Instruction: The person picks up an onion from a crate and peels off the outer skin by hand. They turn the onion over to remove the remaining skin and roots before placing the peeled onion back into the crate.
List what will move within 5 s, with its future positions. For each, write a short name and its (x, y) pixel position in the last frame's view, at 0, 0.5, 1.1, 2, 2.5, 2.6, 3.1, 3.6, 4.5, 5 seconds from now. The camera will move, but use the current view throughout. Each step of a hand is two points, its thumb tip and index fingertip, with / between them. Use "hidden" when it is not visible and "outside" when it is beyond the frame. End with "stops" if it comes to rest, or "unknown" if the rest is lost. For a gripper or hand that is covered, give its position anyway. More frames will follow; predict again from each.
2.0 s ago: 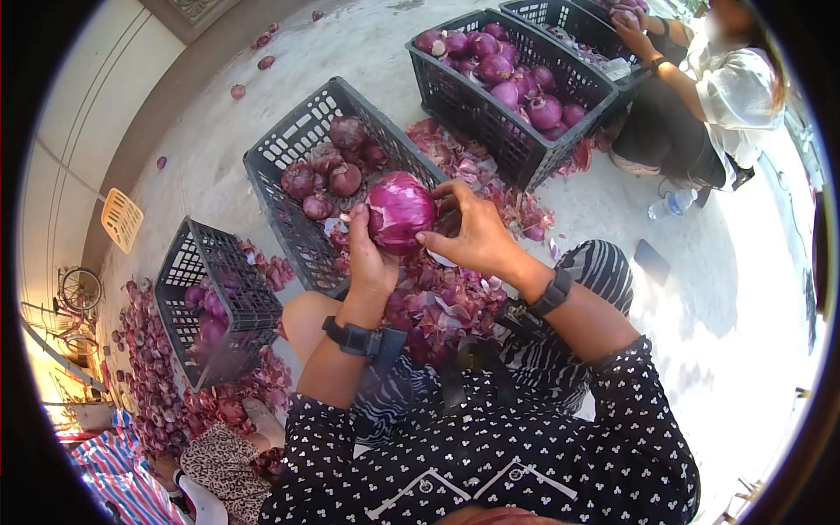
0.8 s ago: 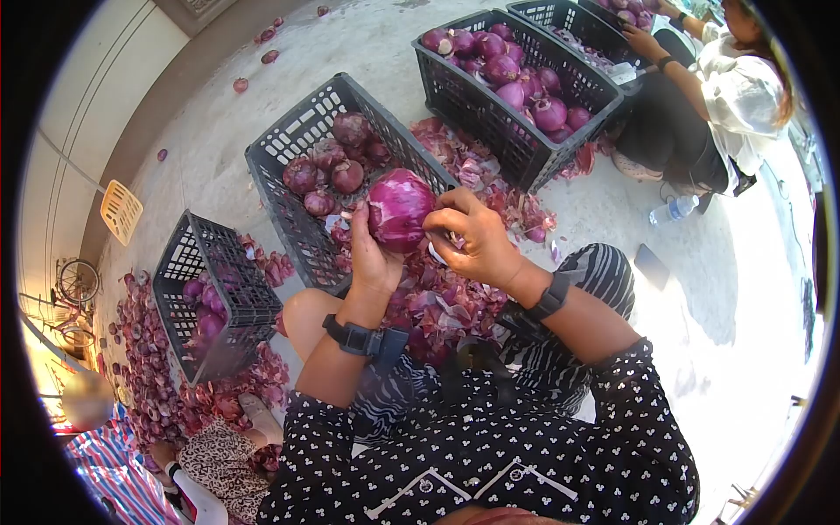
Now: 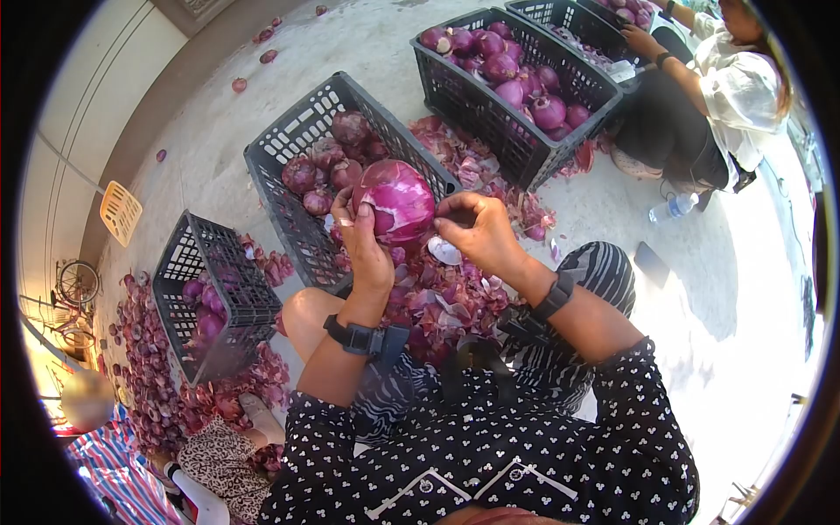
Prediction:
large red onion: (395, 203) (395, 204) (393, 206) (389, 204) (397, 204) (395, 205) (389, 205) (398, 213) (417, 223) (417, 222)
left hand: (357, 205)/(356, 185) (356, 202)/(365, 188) (350, 203)/(370, 185) (346, 202)/(375, 182) (357, 204)/(365, 187) (353, 202)/(365, 185) (343, 202)/(380, 180) (352, 201)/(388, 182) (383, 206)/(394, 191) (386, 208)/(392, 190)
right hand: (434, 224)/(437, 216) (431, 220)/(433, 201) (431, 223)/(434, 209) (445, 214)/(446, 210) (438, 213)/(436, 216) (437, 215)/(434, 219) (432, 230)/(433, 206) (454, 191)/(456, 189) (457, 208)/(456, 194) (455, 211)/(461, 201)

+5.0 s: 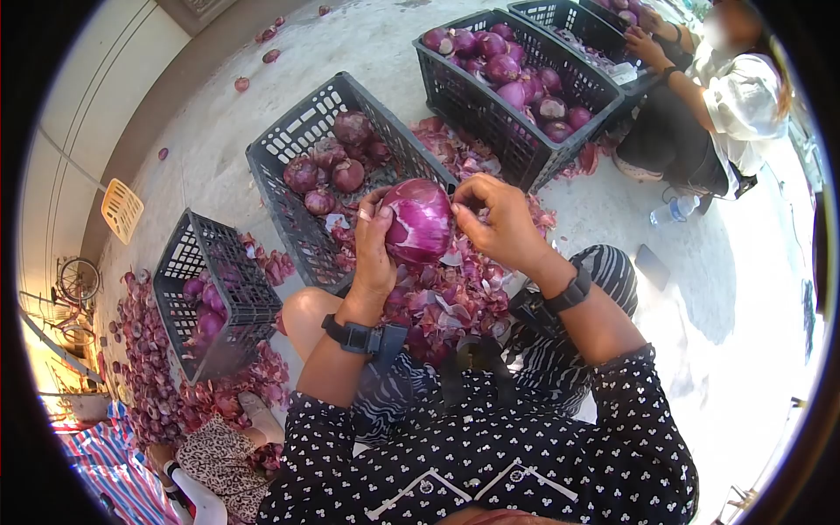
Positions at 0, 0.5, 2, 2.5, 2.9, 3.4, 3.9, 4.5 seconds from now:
large red onion: (417, 222) (413, 219) (417, 227) (412, 220) (415, 221) (400, 218) (403, 218) (394, 221)
left hand: (386, 208)/(392, 189) (382, 208)/(385, 188) (384, 214)/(389, 185) (392, 217)/(380, 183) (386, 212)/(391, 186) (354, 205)/(388, 183) (354, 205)/(386, 185) (343, 207)/(393, 189)
right hand: (456, 211)/(461, 201) (454, 213)/(459, 200) (463, 213)/(453, 198) (457, 221)/(455, 210) (462, 207)/(464, 201) (471, 183)/(463, 182) (447, 207)/(447, 194) (461, 197)/(445, 195)

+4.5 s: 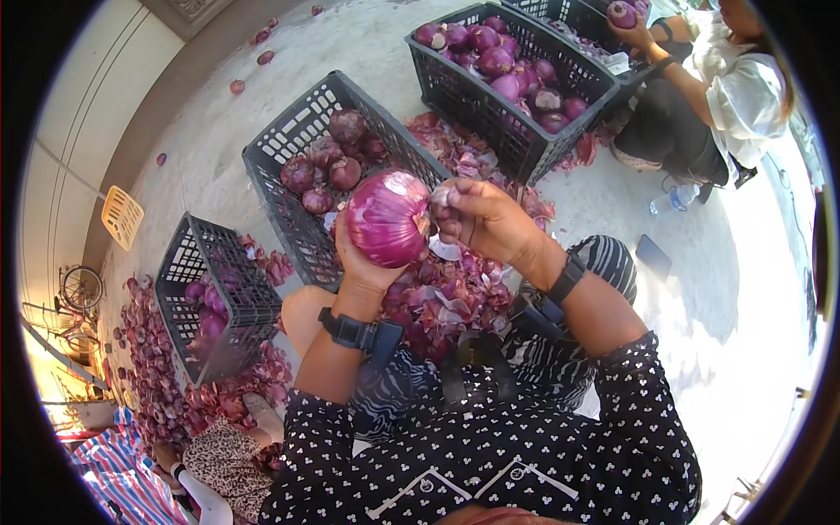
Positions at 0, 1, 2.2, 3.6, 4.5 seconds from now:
large red onion: (388, 218) (392, 217) (367, 207) (394, 211) (412, 227)
left hand: (337, 206)/(387, 186) (346, 203)/(384, 183) (319, 204)/(365, 178) (348, 199)/(379, 179) (377, 206)/(396, 186)
right hand: (454, 192)/(438, 191) (435, 230)/(433, 212) (431, 251)/(430, 229) (421, 224)/(435, 243) (446, 222)/(449, 199)

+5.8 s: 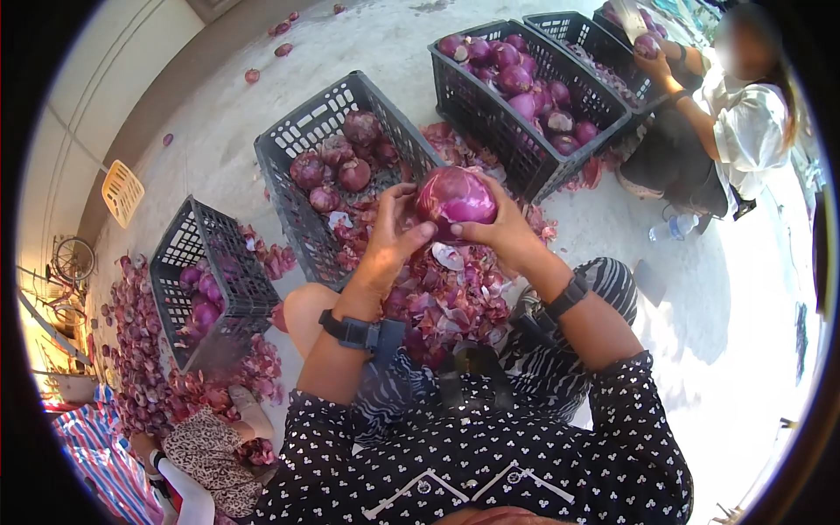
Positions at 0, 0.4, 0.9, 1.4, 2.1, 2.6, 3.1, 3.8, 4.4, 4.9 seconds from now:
large red onion: (457, 203) (453, 224) (455, 224) (456, 226) (456, 221) (443, 215) (445, 209) (435, 216) stops
left hand: (427, 220)/(409, 182) (440, 236)/(421, 200) (435, 236)/(426, 204) (441, 241)/(428, 205) (435, 231)/(426, 211) (417, 223)/(411, 208) (419, 215)/(411, 205) (413, 224)/(409, 219) (409, 226)/(405, 223) (416, 224)/(411, 222)
right hand: (451, 228)/(465, 173) (458, 257)/(461, 188) (462, 254)/(461, 189) (465, 255)/(462, 190) (460, 249)/(464, 185) (447, 239)/(449, 184) (446, 235)/(447, 180) (439, 245)/(445, 185) stops

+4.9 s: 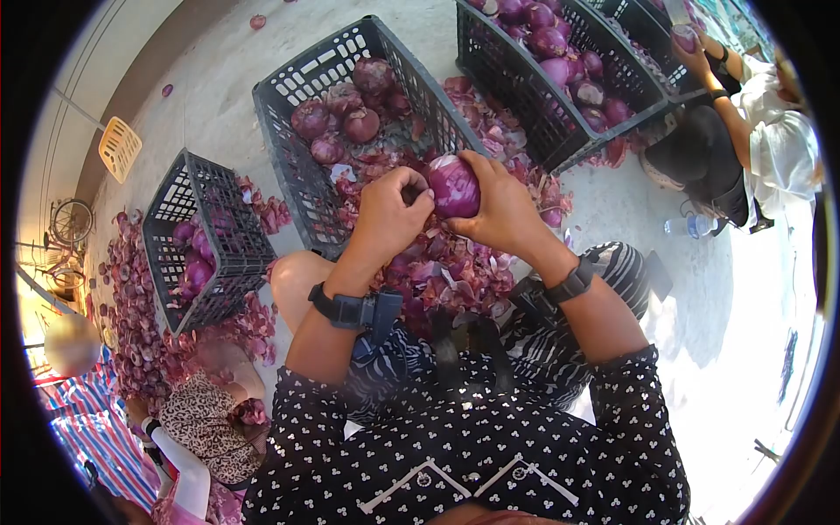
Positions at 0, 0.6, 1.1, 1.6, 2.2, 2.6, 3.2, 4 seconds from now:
large red onion: (451, 186) (448, 189) (455, 186) (471, 176) (469, 167) (461, 184) (464, 179) (471, 170)
left hand: (428, 192)/(422, 189) (424, 198)/(414, 192) (427, 184)/(416, 183) (421, 177)/(417, 177) (404, 167)/(400, 164) (433, 173)/(432, 160) (424, 176)/(429, 163) (401, 162)/(407, 159)
right hand: (454, 219)/(467, 152) (452, 223)/(464, 156) (456, 219)/(469, 151) (474, 200)/(488, 142) (464, 190)/(492, 130) (469, 210)/(463, 146) (471, 208)/(465, 143) (473, 196)/(485, 133)

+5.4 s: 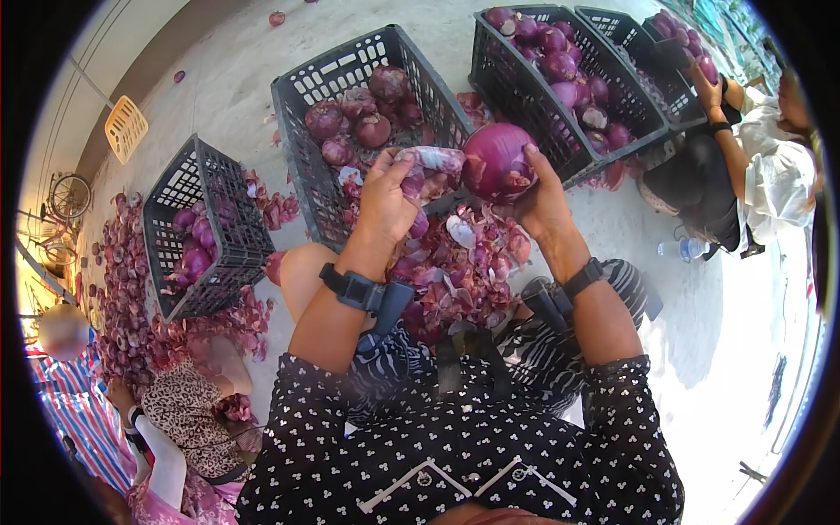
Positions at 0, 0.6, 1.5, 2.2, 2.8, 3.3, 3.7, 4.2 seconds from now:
large red onion: (499, 163) (509, 163) (494, 180) (494, 182) (483, 193) (501, 193) (496, 195) (509, 185)
left hand: (412, 156)/(415, 150) (472, 194)/(463, 166) (453, 192)/(449, 168) (457, 196)/(451, 187) (453, 198)/(450, 196) (449, 187)/(449, 183) (461, 191)/(458, 184) (428, 166)/(428, 170)
right hand: (529, 145)/(503, 146) (537, 148)/(524, 146) (517, 164)/(510, 158) (523, 159)/(500, 165) (507, 177)/(498, 177) (522, 162)/(495, 169) (519, 163)/(487, 169) (540, 153)/(501, 154)

